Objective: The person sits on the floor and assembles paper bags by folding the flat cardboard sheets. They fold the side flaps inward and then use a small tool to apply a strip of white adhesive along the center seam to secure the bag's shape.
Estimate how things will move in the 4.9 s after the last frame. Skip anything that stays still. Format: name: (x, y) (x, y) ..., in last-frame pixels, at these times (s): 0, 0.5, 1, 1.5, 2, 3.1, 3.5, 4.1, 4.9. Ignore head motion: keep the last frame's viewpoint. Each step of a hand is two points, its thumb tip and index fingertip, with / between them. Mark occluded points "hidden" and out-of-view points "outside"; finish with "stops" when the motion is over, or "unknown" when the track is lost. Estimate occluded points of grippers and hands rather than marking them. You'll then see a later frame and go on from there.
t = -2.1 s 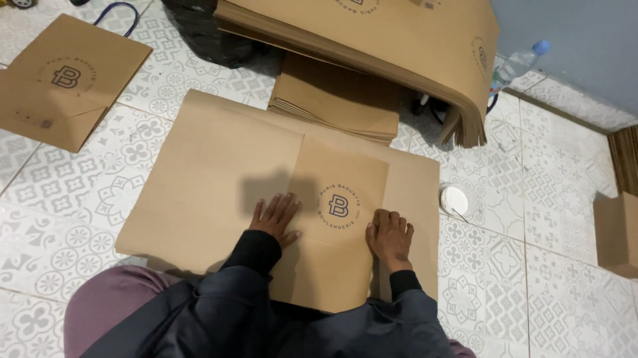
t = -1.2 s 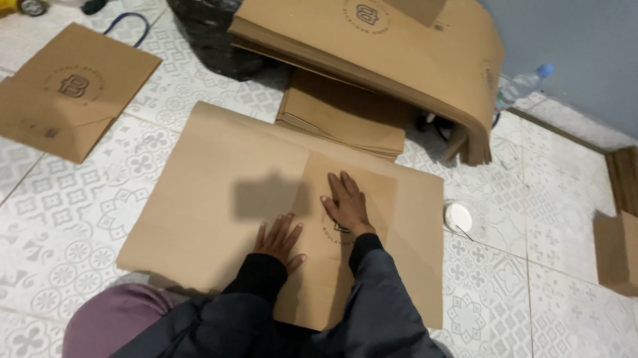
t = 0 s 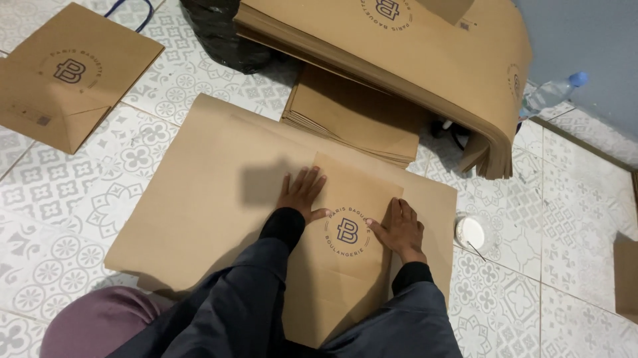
brown paper bag sheet with printed logo: (301, 240) (307, 229) (309, 222) (311, 221) (310, 219) (302, 225) (315, 236) (324, 239) (327, 237)
left hand: (332, 210)/(325, 177) (332, 196)/(325, 164) (336, 195)/(325, 162) (338, 196)/(328, 162) (338, 199)/(330, 163) (237, 228)/(216, 198) (241, 244)/(224, 211) (236, 222)/(220, 205) (233, 212)/(232, 201)
right hand: (369, 219)/(395, 199) (369, 200)/(397, 182) (378, 225)/(396, 209) (373, 289)/(388, 270) (378, 342)/(383, 317) (371, 313)/(386, 316) (398, 323)/(403, 327) (291, 300)/(300, 273) (269, 291)/(283, 262)

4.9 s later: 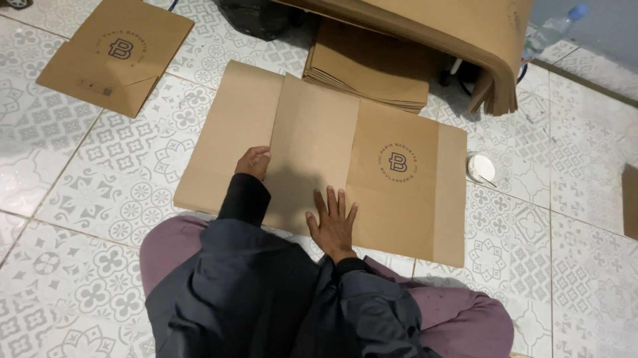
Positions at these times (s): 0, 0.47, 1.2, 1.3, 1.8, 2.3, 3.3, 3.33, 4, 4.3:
brown paper bag sheet with printed logo: (351, 169) (357, 175) (370, 164) (371, 166) stops
left hand: (268, 156)/(265, 148) (298, 143)/(298, 141) (347, 124)/(340, 106) (347, 129)/(342, 109) (347, 127)/(347, 102) (351, 119)/(345, 96) (357, 127)/(354, 108) stops
right hand: (307, 212)/(316, 192) (308, 213)/(313, 190) (356, 162)/(351, 155) (358, 146)/(357, 142) (352, 157)/(355, 146) (355, 158)/(358, 144) (356, 161)/(357, 151) stops

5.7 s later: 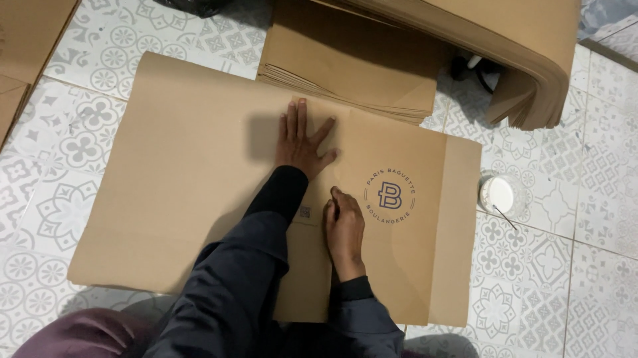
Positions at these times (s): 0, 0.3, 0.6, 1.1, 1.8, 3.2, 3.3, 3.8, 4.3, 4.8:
left hand: (340, 152)/(332, 119) (339, 152)/(332, 119) (339, 154)/(333, 120) (338, 154)/(335, 119) (339, 153)/(336, 119) (336, 152)/(335, 119) (337, 152)/(336, 118) (327, 147)/(329, 118) (299, 154)/(300, 125) (296, 156)/(296, 128)
right hand: (330, 201)/(331, 189) (330, 210)/(335, 194) (328, 244)/(336, 226) (327, 252)/(330, 233) (326, 252)/(330, 232) (331, 251)/(329, 233) (328, 260)/(326, 230) (327, 261)/(323, 229) (324, 257)/(322, 229) (322, 255)/(321, 228)

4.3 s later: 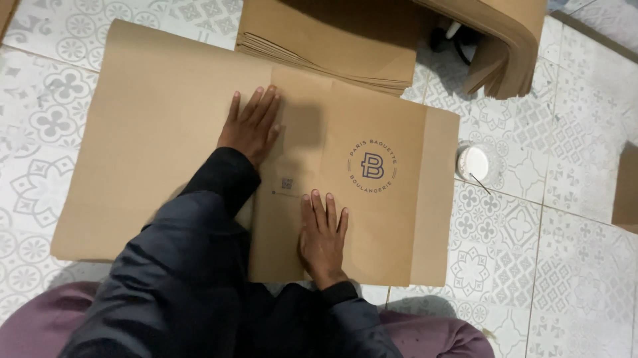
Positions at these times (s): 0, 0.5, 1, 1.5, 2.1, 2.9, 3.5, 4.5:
left hand: (280, 126)/(280, 97) (277, 128)/(276, 100) (271, 120)/(276, 98) (262, 150)/(270, 124) (267, 211)/(272, 175) (268, 240)/(275, 189) (254, 268)/(265, 206) (251, 269)/(265, 205)
right hand: (308, 227)/(305, 199) (306, 224)/(304, 198) (299, 195)/(310, 170) (300, 195)/(311, 171) (301, 198)/(311, 174) (301, 202)/(312, 172) (300, 203)/(311, 172) (320, 241)/(330, 209)

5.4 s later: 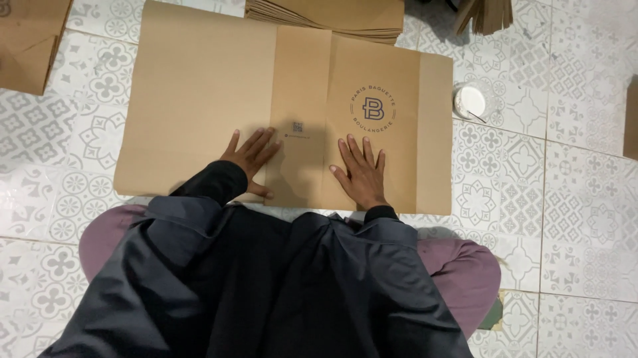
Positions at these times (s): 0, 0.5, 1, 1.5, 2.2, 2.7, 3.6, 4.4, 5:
brown paper bag sheet with printed logo: (345, 121) (348, 123) (346, 123) (342, 124) (336, 120) (326, 117) (333, 125) (330, 117) (338, 113)
left hand: (274, 198)/(280, 142) (275, 198)/(279, 144) (275, 196)/(278, 154) (274, 205)/(270, 186) (268, 158)/(264, 129) (270, 164)/(261, 114) (263, 140)/(272, 125) (280, 87)/(268, 62) (285, 53)/(269, 23)
right hand: (331, 168)/(340, 141) (332, 168)/(340, 142) (306, 186)/(313, 160) (303, 186)/(310, 160) (293, 151)/(298, 146) (262, 111)/(266, 107) (256, 196)/(264, 196) (260, 205)/(267, 205) (266, 195)/(261, 181)

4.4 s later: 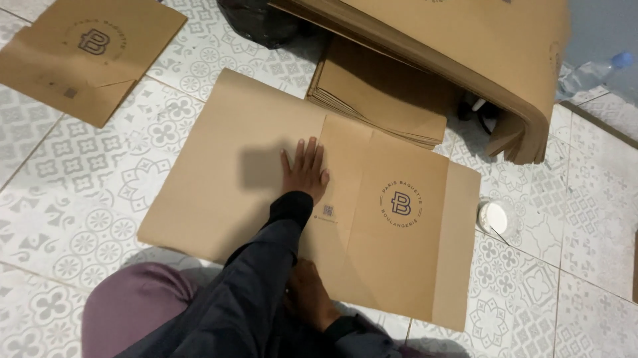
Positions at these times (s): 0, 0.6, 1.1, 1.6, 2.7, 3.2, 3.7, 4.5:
brown paper bag sheet with printed logo: (370, 213) (376, 208) (373, 219) (372, 225) (375, 227) (363, 229) (346, 219) (341, 220)
thin glue applicator stick: (498, 236) (498, 236) (498, 236) (502, 239) (491, 227) (489, 229) (490, 228) (370, 142)
left hand: (327, 171)/(320, 146) (336, 140)/(329, 112) (316, 231)/(309, 201) (347, 270)/(332, 222) (344, 258)/(341, 214) (263, 252)/(285, 209) (284, 266)/(292, 240) (323, 280)/(335, 254)
right hand: (280, 286)/(288, 288) (289, 278)/(288, 260) (306, 278)/(305, 276) (513, 243)/(515, 238) (506, 237)/(502, 238) (504, 240)/(501, 241) (500, 241)/(503, 241) (385, 149)/(381, 146)

